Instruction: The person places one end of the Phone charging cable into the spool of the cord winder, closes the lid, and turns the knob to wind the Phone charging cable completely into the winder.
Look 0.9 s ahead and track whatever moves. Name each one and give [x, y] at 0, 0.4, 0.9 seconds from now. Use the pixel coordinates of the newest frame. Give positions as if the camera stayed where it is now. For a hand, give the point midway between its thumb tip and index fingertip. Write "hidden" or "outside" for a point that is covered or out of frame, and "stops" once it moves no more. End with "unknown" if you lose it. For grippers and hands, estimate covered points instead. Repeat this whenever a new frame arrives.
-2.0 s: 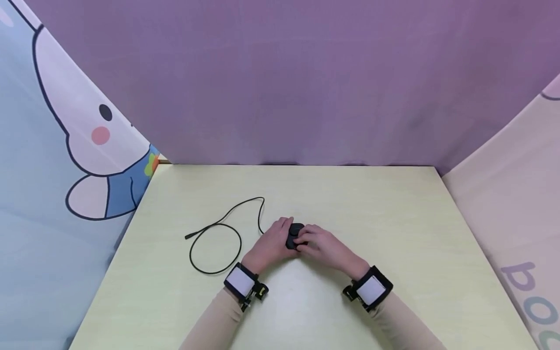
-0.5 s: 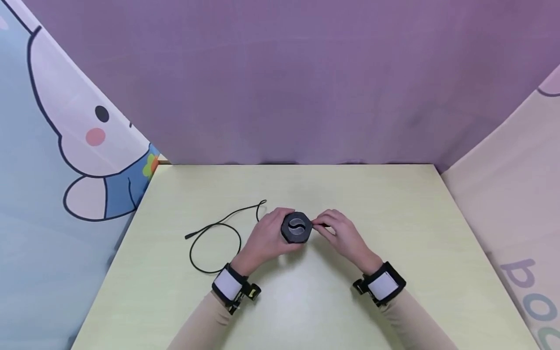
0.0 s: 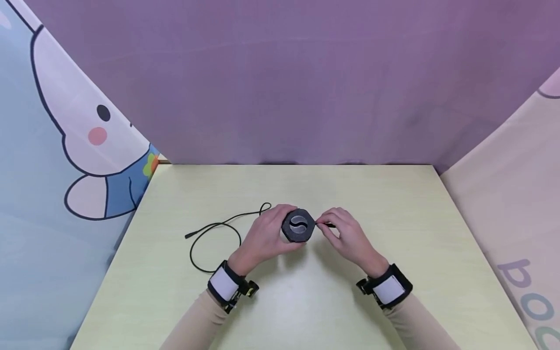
right hand: [316, 225] [330, 219] [337, 220]

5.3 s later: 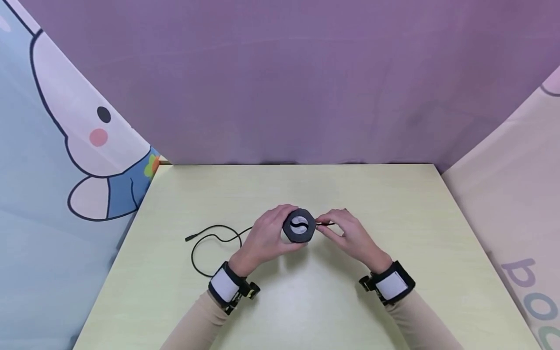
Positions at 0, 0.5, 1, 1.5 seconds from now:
right hand: [316, 227] [324, 224] [338, 219] [345, 219]

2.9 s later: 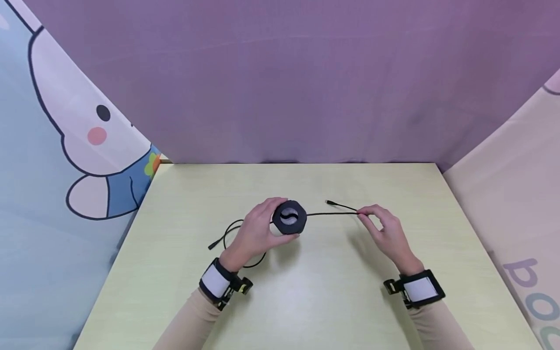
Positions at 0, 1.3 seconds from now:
black hexagonal cord winder: [290, 217] [301, 162]
black phone charging cable: [238, 227] [278, 221]
left hand: [291, 219] [304, 163]
right hand: [358, 215] [340, 189]

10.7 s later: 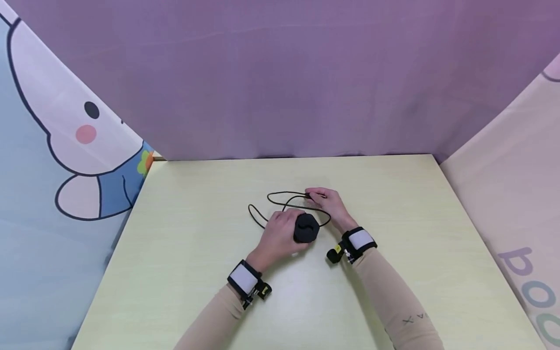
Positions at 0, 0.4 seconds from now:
black phone charging cable: [287, 203] [280, 214]

